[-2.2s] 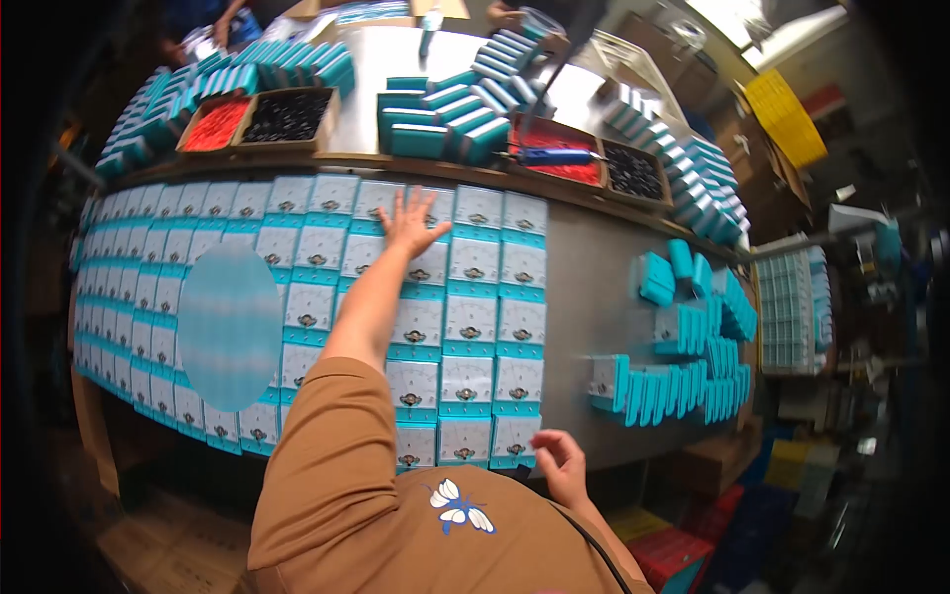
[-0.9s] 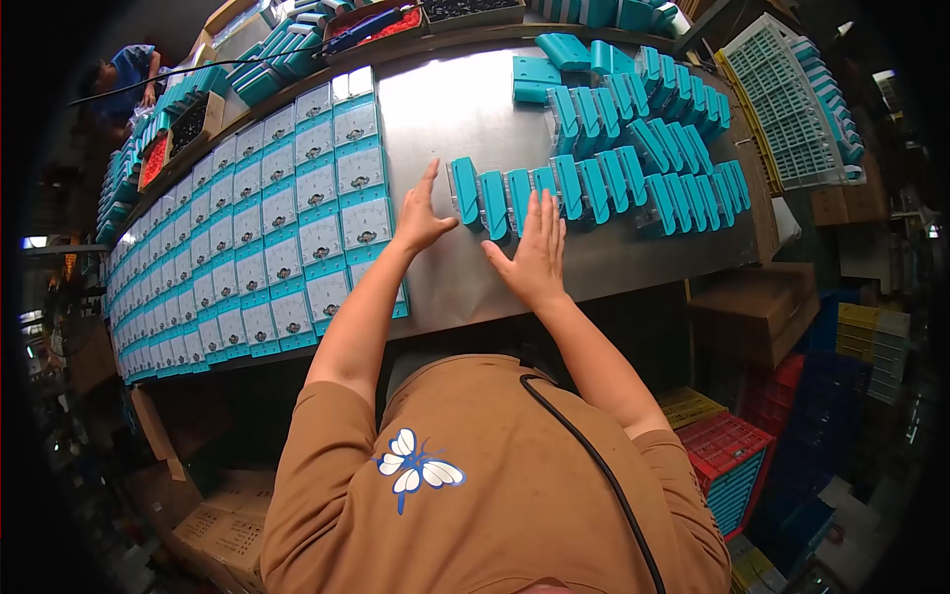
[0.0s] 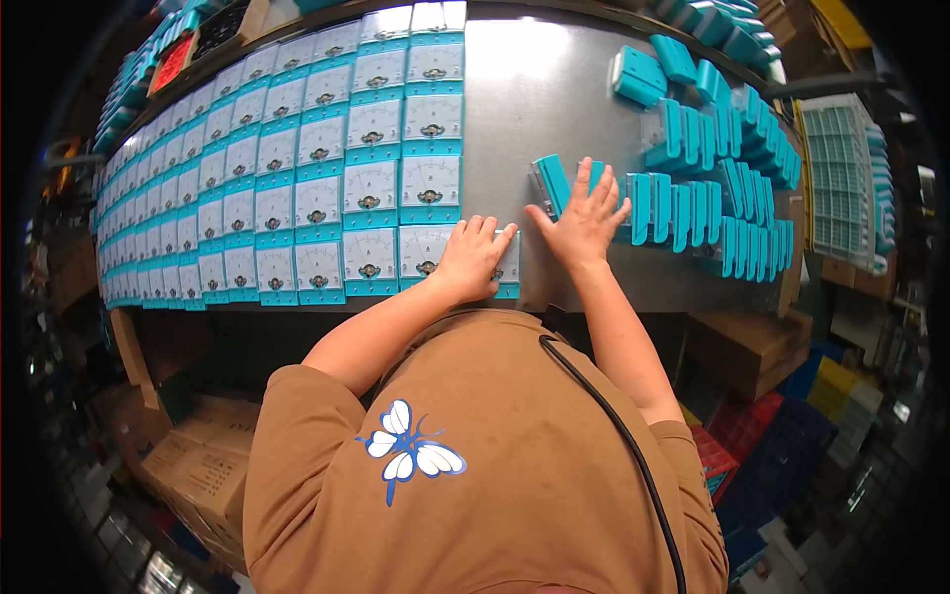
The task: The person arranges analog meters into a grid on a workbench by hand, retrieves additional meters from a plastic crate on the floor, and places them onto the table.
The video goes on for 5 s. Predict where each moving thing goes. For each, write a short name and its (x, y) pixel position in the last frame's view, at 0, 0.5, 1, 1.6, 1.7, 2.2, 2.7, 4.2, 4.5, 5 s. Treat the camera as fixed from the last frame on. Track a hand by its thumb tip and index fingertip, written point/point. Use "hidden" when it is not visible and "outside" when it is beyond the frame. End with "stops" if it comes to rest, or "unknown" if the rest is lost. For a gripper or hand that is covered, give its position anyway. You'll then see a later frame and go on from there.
teal analog meter: (552, 186) (558, 246) (549, 269) stops
teal analog meter: (591, 187) (558, 230) (617, 271) (640, 317) (643, 320) (604, 276) stops
teal analog meter: (637, 208) (637, 208) (637, 208) (637, 208) (637, 208) (637, 208) (606, 174) (493, 195) stops
teal analog meter: (662, 132) (662, 132) (662, 132) (662, 132) (662, 132) (662, 132) (662, 132) (661, 131) (552, 111) (491, 139)
teal analog meter: (690, 133) (690, 133) (690, 133) (690, 133) (690, 133) (690, 133) (690, 133) (690, 133) (668, 125) (545, 147)
teal analog meter: (706, 138) (706, 138) (706, 138) (706, 138) (706, 138) (706, 138) (706, 138) (706, 138) (688, 123) (571, 122)
left hand: (491, 282)/(516, 228) (466, 281)/(451, 223) (430, 236)/(397, 186) (450, 40)/(425, 15) unknown
right hand: (542, 209)/(591, 160) (569, 243)/(591, 211) (637, 276)/(641, 261) (659, 323)/(661, 310) (663, 325)/(662, 315) (616, 283)/(636, 272) (635, 200)/(700, 184) (683, 120)/(720, 125) (665, 143)/(704, 111) (585, 127)/(598, 125)

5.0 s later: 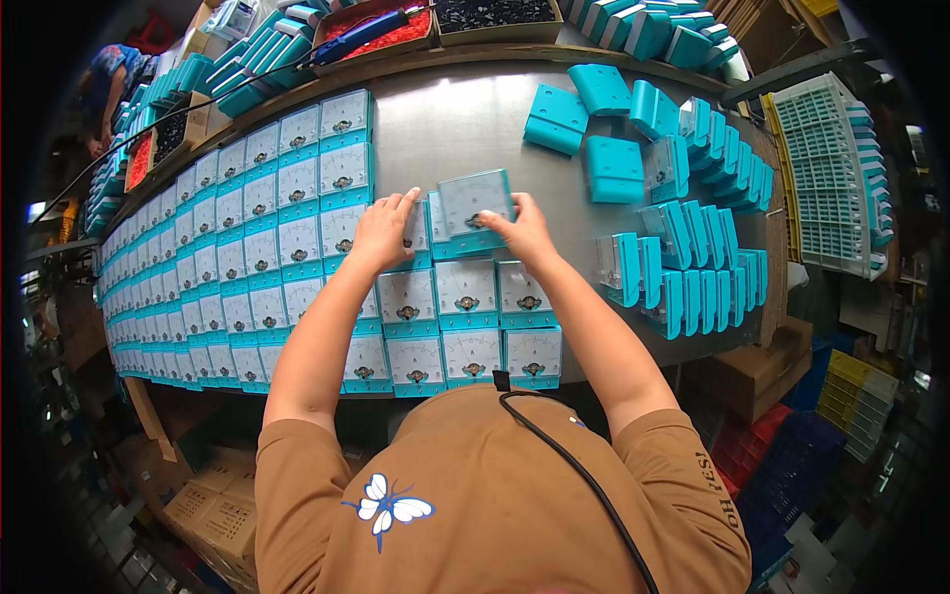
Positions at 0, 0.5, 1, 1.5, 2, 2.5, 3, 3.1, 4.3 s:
teal analog meter: (477, 203) (520, 224) stops
teal analog meter: (555, 119) (555, 119) (542, 112) (401, 157) (387, 154) stops
teal analog meter: (615, 169) (615, 169) (610, 157) (464, 138) (455, 153) stops
teal analog meter: (600, 89) (600, 89) (600, 89) (600, 89) (592, 86) (575, 93) (514, 153) stops
teal analog meter: (655, 110) (655, 110) (655, 110) (655, 110) (655, 110) (655, 110) (655, 110) (655, 110) (514, 66)
teal analog meter: (667, 168) (667, 168) (667, 168) (667, 168) (667, 168) (667, 168) (667, 168) (667, 168) (634, 115)
left hand: (407, 254)/(415, 190) (480, 184)/(482, 124) (546, 149)/(566, 80) (384, 193)/(375, 126) (460, 189)/(463, 146) (460, 193)/(461, 150) (458, 192)/(460, 149) (456, 191)/(459, 150) (499, 63)/(518, 73)
right hand: (484, 212)/(508, 198) (566, 187)/(607, 150) (584, 178)/(630, 149) (497, 142)/(504, 127) (534, 112)/(560, 84) (555, 94)/(594, 74) (532, 178)/(552, 156) (555, 171)/(574, 147) (632, 119)/(660, 111)

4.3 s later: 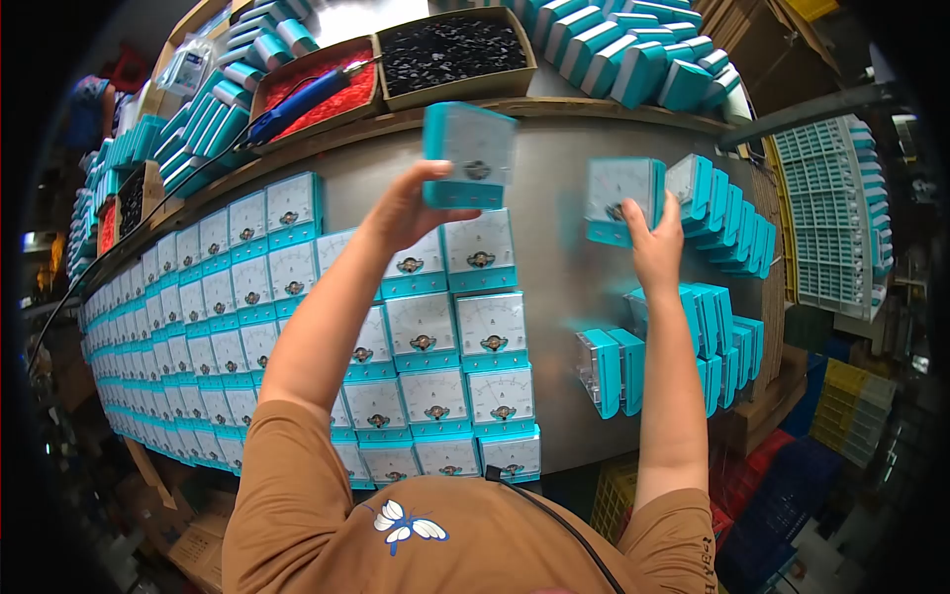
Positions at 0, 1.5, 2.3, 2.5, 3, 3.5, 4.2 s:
teal analog meter: (469, 154) (338, 186) stops
teal analog meter: (623, 200) (404, 175) stops
teal analog meter: (689, 186) (644, 242) (558, 282) (555, 280) (543, 273) (559, 206) (477, 171)
left hand: (445, 161)/(478, 155) (413, 220)/(409, 175) unknown
right hand: (621, 205)/(654, 187) (633, 226)/(584, 214) (538, 269)/(491, 269) (535, 267)/(488, 267) (526, 262)/(478, 264) (564, 213)/(521, 211) (498, 157)/(514, 155)

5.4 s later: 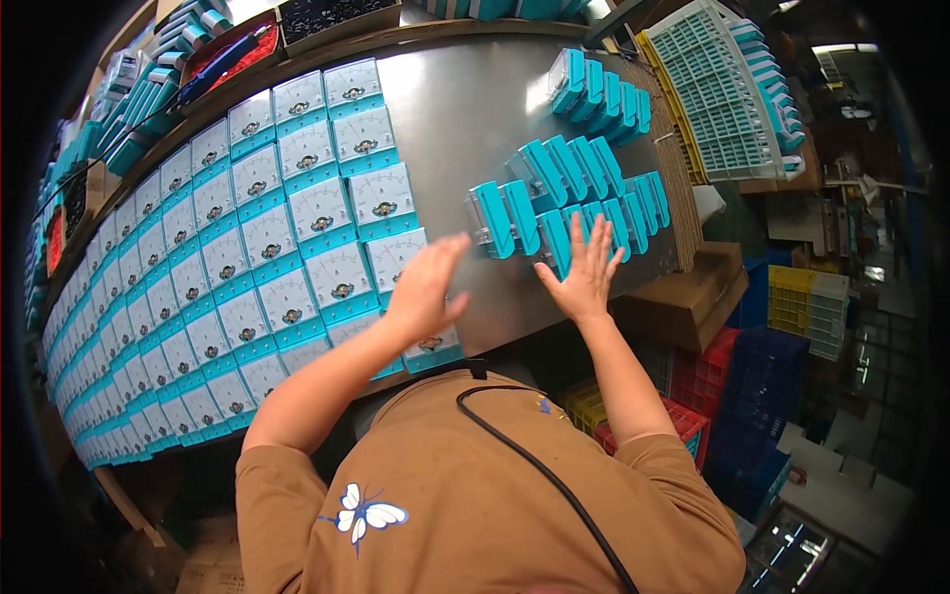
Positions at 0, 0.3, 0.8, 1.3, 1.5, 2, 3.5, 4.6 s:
teal analog meter: (490, 220) (506, 222) (501, 315) (483, 311) (485, 311) (516, 310) (516, 310) (493, 312)
teal analog meter: (520, 217) (520, 217) (520, 217) (520, 224) (583, 264) (645, 282) (652, 288) (535, 296)
left hand: (461, 297)/(466, 238) (504, 248)/(499, 185) (500, 335)/(499, 278) (493, 332)/(485, 276) (492, 329)/(487, 273) (603, 278)/(598, 244) (669, 275)/(622, 252) (506, 300)/(501, 253)
right hand: (539, 269)/(577, 214) (552, 242)/(583, 193) (507, 237)/(535, 185) (530, 243)/(547, 209) (612, 242)/(580, 235) (626, 275)/(610, 284) (629, 283)/(623, 307) (560, 289)/(573, 272)

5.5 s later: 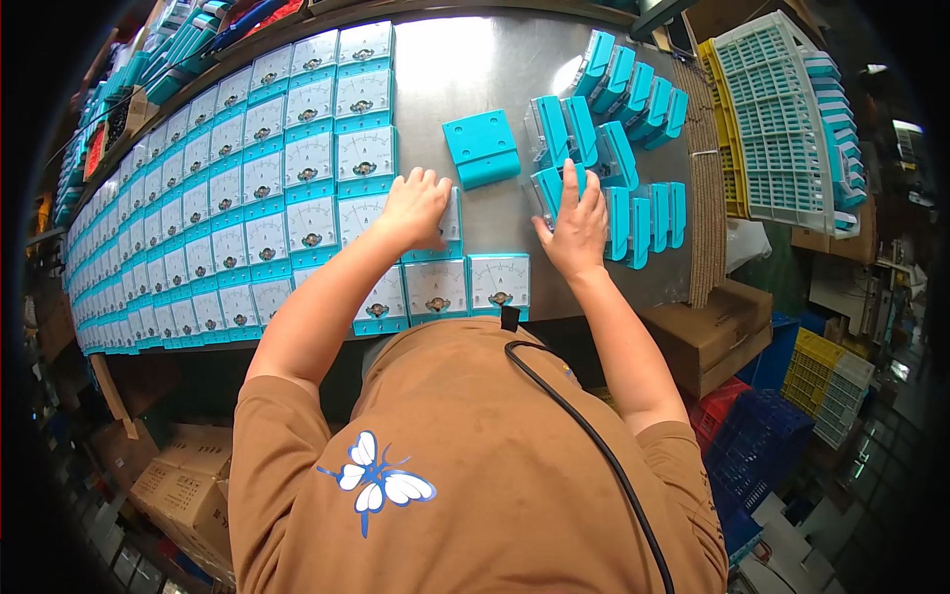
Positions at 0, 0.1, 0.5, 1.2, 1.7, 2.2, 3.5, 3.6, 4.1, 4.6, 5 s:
teal analog meter: (481, 148) (481, 148) (477, 139) (428, 151) (426, 156) (429, 153) (429, 153) (429, 153) (429, 153) (429, 153) hidden
teal analog meter: (551, 196) (551, 195) (546, 194) (494, 218) stops
teal analog meter: (580, 190) (581, 189) (573, 188) (522, 189) (488, 147) stops
teal analog meter: (548, 131) (548, 131) (548, 131) (548, 131) (548, 131) (510, 56) (420, 91) (420, 91) (420, 91) (420, 91) hidden
teal analog meter: (579, 129) (579, 129) (579, 129) (579, 129) (579, 129) (578, 127) (480, 90) stops
teal analog meter: (616, 154) (616, 154) (616, 154) (616, 154) (616, 154) (613, 143) (445, 25) (421, 38) stops
teal analog meter: (592, 64) (592, 64) (592, 64) (592, 64) (592, 64) (592, 64) (592, 64) (592, 64) (570, 44) (479, 37) (479, 37)
left hand: (433, 243)/(440, 187) (467, 204)/(457, 142) (500, 174)/(513, 95) (454, 154)/(460, 107) (468, 131)/(464, 94) (502, 71)/(488, 27) (438, 111)/(439, 68) (439, 112)/(440, 69) (437, 111)/(440, 69) (437, 110)/(441, 70) (485, 126)/(476, 79)
right hand: (541, 218)/(571, 162) (542, 217)/(575, 159) (544, 214)/(577, 158) (531, 182)/(542, 178) (501, 157)/(526, 137) (568, 143)/(625, 111) (458, 22)/(478, 24) (435, 44)/(457, 42) (558, 62)/(577, 29) (503, 51)/(520, 30) (682, 220)/(703, 204)

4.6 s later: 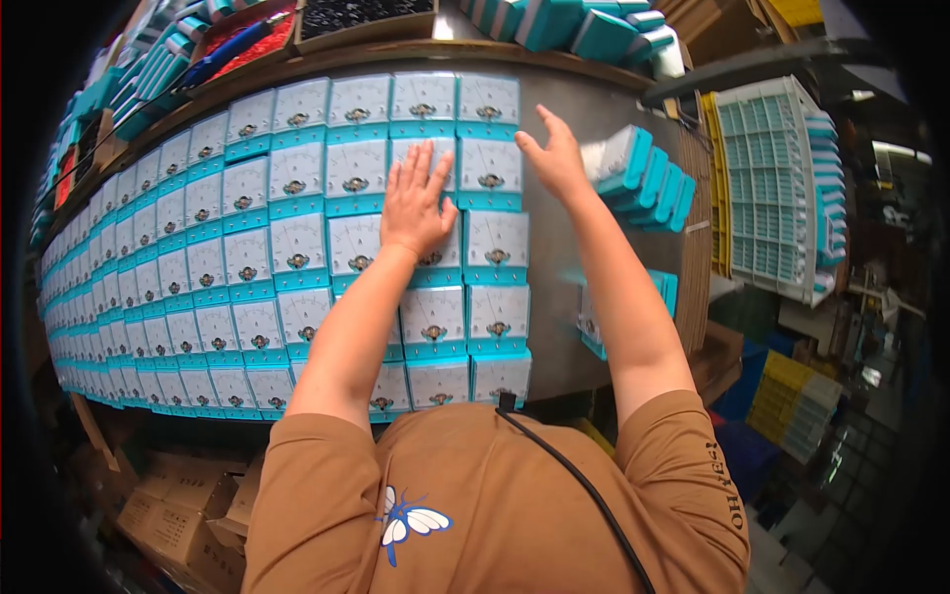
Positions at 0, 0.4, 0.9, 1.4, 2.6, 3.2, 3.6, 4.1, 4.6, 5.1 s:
teal analog meter: (603, 319) (603, 319) (583, 352) (552, 372) stops
teal analog meter: (629, 330) (629, 330) (629, 330) (633, 312) (558, 312) stops
teal analog meter: (649, 309) (649, 309) (649, 309) (652, 303) (599, 360) stops
teal analog meter: (668, 304) (668, 304) (668, 304) (674, 302) (635, 351) stops
teal analog meter: (619, 160) (619, 160) (619, 160) (619, 160) (619, 160) (622, 189) (554, 245) stops
teal analog meter: (646, 180) (646, 180) (646, 180) (646, 180) (646, 180) (646, 180) (646, 180) (563, 176) (555, 174) (555, 174)
teal analog meter: (665, 193) (665, 193) (665, 193) (665, 193) (665, 193) (665, 193) (663, 191) (660, 186) (548, 104) (538, 111)
teal analog meter: (681, 203) (681, 203) (681, 203) (681, 203) (681, 203) (681, 203) (687, 191) (687, 189) (565, 94) (594, 118)
left hand: (443, 199)/(450, 152) (496, 227)/(492, 176) (579, 377)/(587, 327) (617, 326)/(625, 281) (592, 234)/(574, 197) (624, 210)/(627, 161) (619, 217)/(618, 163) (562, 193)/(571, 145) (583, 222)/(580, 176) (583, 223)/(579, 176)
right hand: (519, 135)/(540, 107) (676, 327)/(697, 308) (648, 338)/(668, 303) (648, 320)/(674, 290) (680, 302)/(697, 283) (664, 198)/(700, 182) (661, 197)/(699, 181) (653, 202)/(700, 179) (575, 99)/(578, 100) (594, 124)/(621, 123)

